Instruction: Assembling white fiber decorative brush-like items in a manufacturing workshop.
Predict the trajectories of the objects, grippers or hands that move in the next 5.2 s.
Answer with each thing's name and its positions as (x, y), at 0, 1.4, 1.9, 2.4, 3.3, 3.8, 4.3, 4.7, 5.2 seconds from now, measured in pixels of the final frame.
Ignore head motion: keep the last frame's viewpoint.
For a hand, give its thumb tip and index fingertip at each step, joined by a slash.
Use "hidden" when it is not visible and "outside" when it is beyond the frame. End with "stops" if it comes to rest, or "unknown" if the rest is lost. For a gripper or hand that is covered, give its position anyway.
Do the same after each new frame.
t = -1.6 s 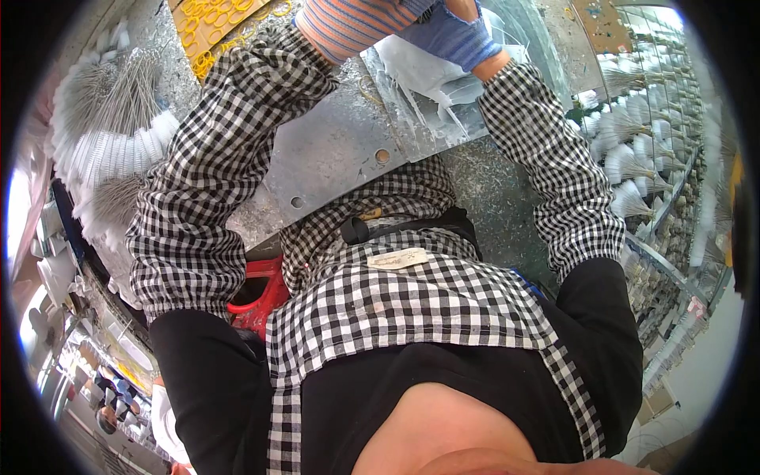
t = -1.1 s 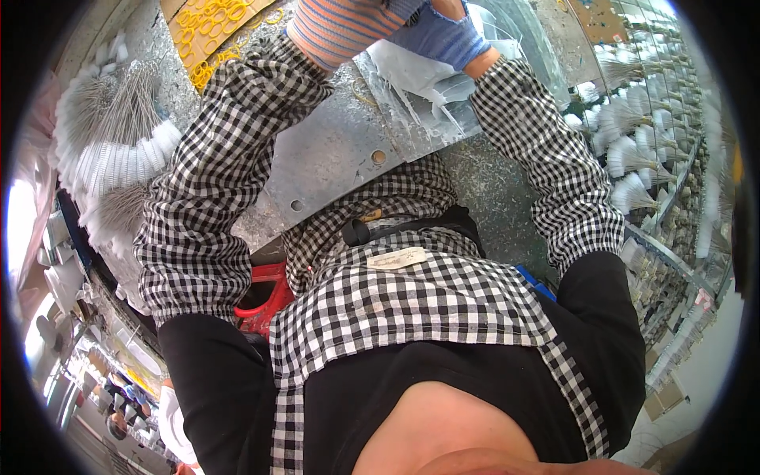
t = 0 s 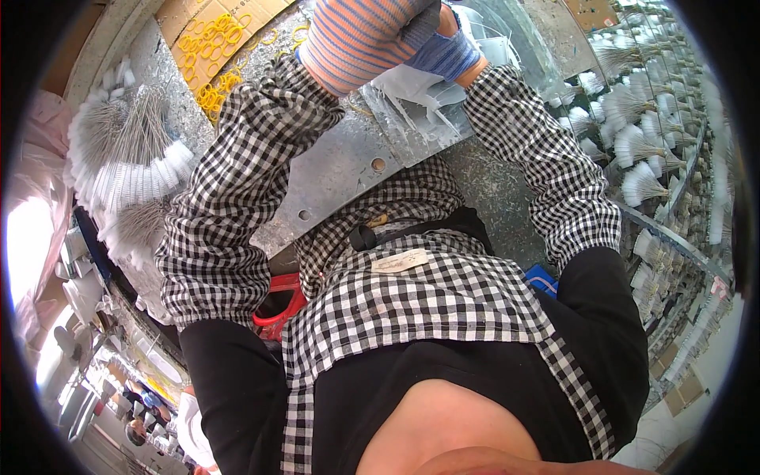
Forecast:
bundle of white wire-handled brushes: (406, 74) (228, 166) (193, 194) (189, 200) (213, 162) (249, 129) (296, 171) (297, 124) (279, 128)
yellow rubber band: hidden hidden hidden (226, 28) (174, 104) (311, 107) hidden hidden hidden
left hand: (435, 7)/outside (308, 172)/(307, 170) (206, 139)/(199, 116) (177, 147)/(166, 127) (196, 104)/(195, 92) (305, 124)/(304, 82) (300, 133)/(317, 96) (227, 124)/(268, 98) (329, 149)/(321, 124)
right hand: (376, 31)/(370, 11) (257, 32)/(260, 27) (237, 25)/(241, 20) (231, 28)/(236, 23) (214, 84)/(174, 121) (220, 41)/(237, 1) (227, 150)/(192, 135) outside (407, 65)/(395, 54)

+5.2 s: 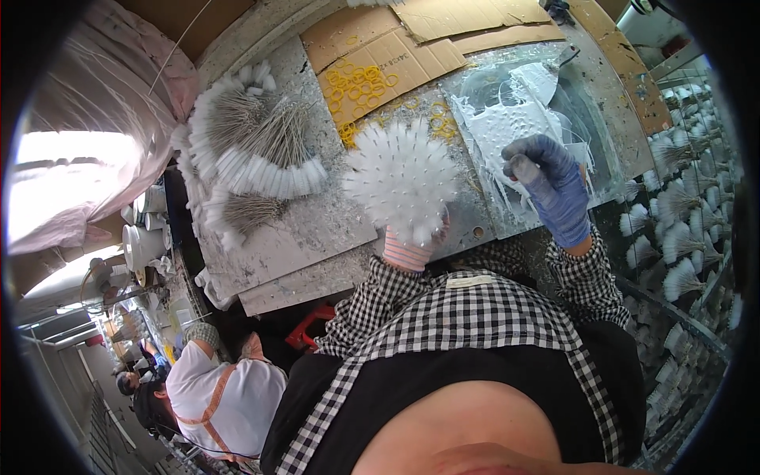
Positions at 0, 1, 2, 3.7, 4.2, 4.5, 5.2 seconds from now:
bundle of white wire-handled brushes: (401, 178) (403, 165) (465, 117) (474, 99) (465, 99) (480, 110) (516, 133)
yellow rubber band: hidden (339, 138) hidden hidden hidden hidden (519, 119)
left hand: (437, 207)/(435, 185) (367, 134)/(395, 121) (480, 66)/(478, 61) (490, 35)/(488, 28) (475, 26)/(472, 31) (498, 49)/(496, 39) (513, 112)/(529, 104)
right hand: (517, 163)/(510, 153) (527, 144)/(519, 132) (494, 148)/(494, 122) (507, 106)/(508, 87) (483, 101)/(496, 89) (493, 103)/(497, 88) (491, 120)/(500, 113)

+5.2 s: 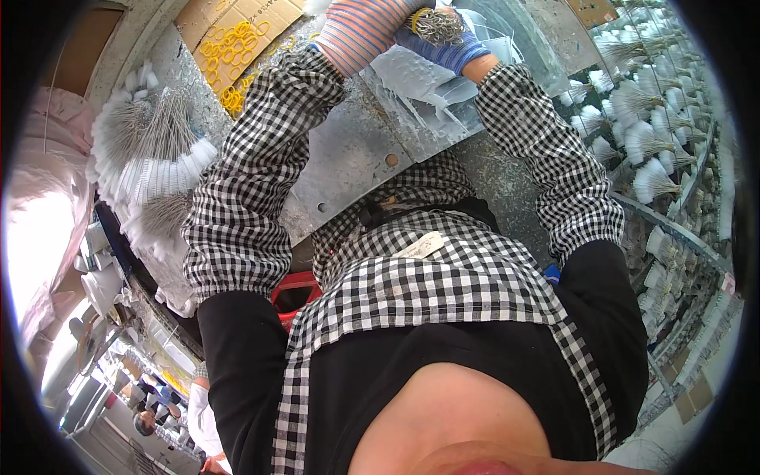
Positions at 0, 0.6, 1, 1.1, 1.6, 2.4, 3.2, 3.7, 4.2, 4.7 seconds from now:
bundle of white wire-handled brushes: (422, 42) (355, 17) (365, 28) (371, 27) (440, 36) (309, 52) (301, 137) (243, 189) (233, 199) (287, 140)
yellow rubber band: (417, 23) hidden hidden hidden (438, 21) (220, 55) hidden hidden hidden (199, 94)
left hand: (408, 16)/(427, 3) outside outside outside (426, 14)/(444, 2) (277, 41)/(268, 28) (318, 161)/(329, 151) (250, 222)/(254, 195) (206, 255)/(213, 209) (251, 98)/(236, 85)
right hand: (390, 35)/(402, 27) (382, 12)/(394, 0) (388, 18)/(395, 4) (393, 20)/(401, 6) (400, 40)/(409, 34) (480, 98)/(487, 85) (426, 211)/(428, 206) (394, 219)/(392, 213) (411, 212)/(409, 202) (438, 82)/(429, 68)

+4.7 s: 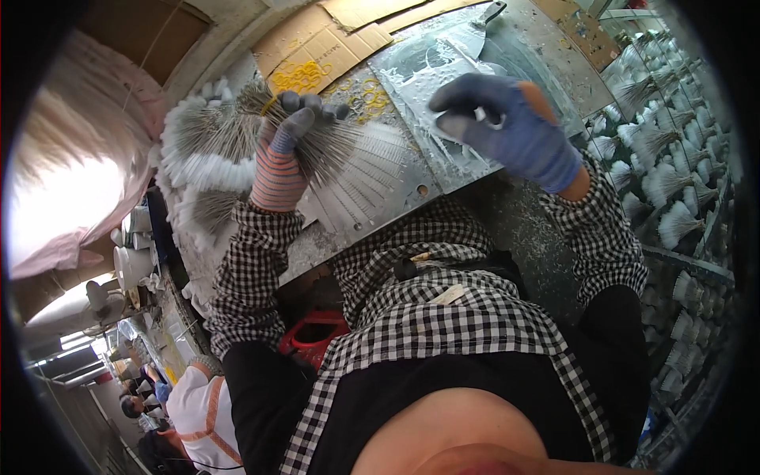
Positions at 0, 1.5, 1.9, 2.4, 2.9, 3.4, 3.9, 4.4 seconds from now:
bundle of white wire-handled brushes: (330, 154) (452, 93) (410, 174) (183, 144) (161, 163) (179, 157) (180, 117) (223, 52)
yellow rubber band: (270, 103) (437, 75) hidden hidden hidden hidden hidden hidden
left hand: (307, 116)/(298, 104) (428, 79)/(439, 56) (347, 141)/(375, 149) (132, 122)/(140, 118) (124, 134)/(127, 134) (140, 141)/(139, 142) (144, 85)/(140, 77) (201, 12)/(207, 10)
right hand: (446, 112)/(440, 102) (424, 95)/(427, 91) (409, 10)/(398, 1) (154, 44)/(137, 37) (127, 88)/(129, 80) (124, 91)/(125, 84) (135, 73)/(134, 68) outside

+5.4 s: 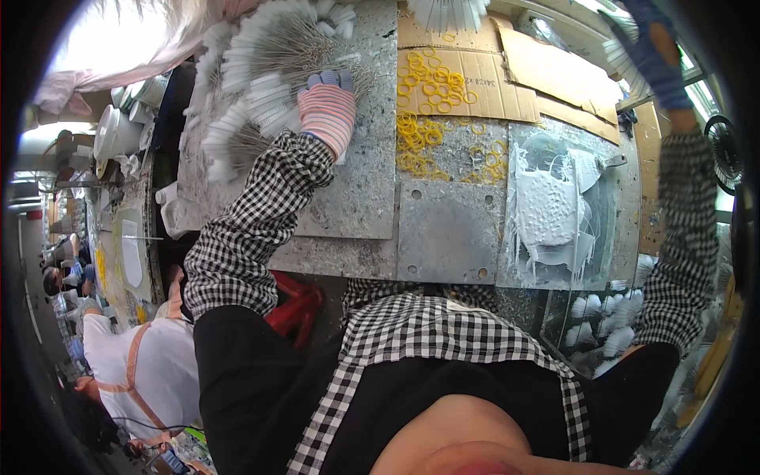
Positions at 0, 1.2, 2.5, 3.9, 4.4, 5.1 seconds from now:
bundle of white wire-handled brushes: (306, 95) (310, 173) (425, 251) hidden hidden hidden
left hand: (344, 100)/(338, 74) (346, 167)/(344, 149) (488, 252)/(486, 195) (480, 194)/(499, 181) (509, 220)/(521, 215) (488, 234)/(509, 229)

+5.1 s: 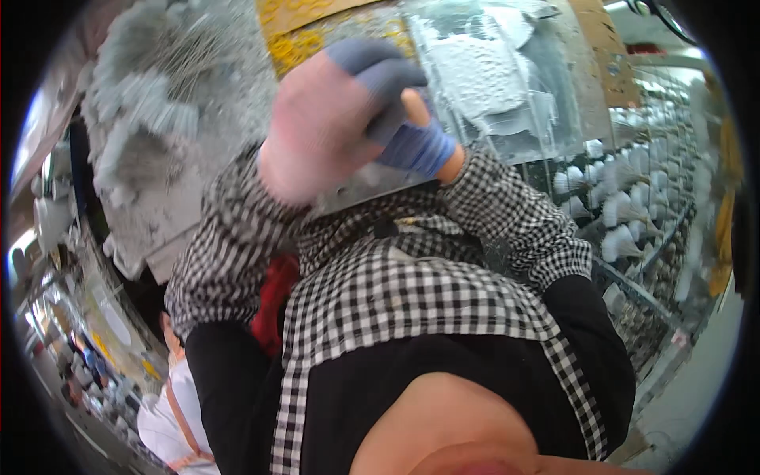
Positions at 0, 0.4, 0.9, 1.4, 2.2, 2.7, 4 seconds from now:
bundle of white wire-handled brushes: hidden hidden (471, 83) (476, 85) (479, 87) (488, 97) (484, 92)
left hand: (399, 114)/(425, 96) (463, 86)/(486, 79) (557, 33)/(564, 29) (553, 36)/(568, 36) (543, 30)/(562, 31) (535, 42)/(553, 42) (561, 53)/(580, 52)
right hand: (349, 144)/(343, 120) (389, 124)/(389, 101) (465, 51)/(480, 35) (463, 43)/(475, 20) (468, 45)/(468, 30) (461, 49)/(460, 35) (495, 40)/(487, 21)

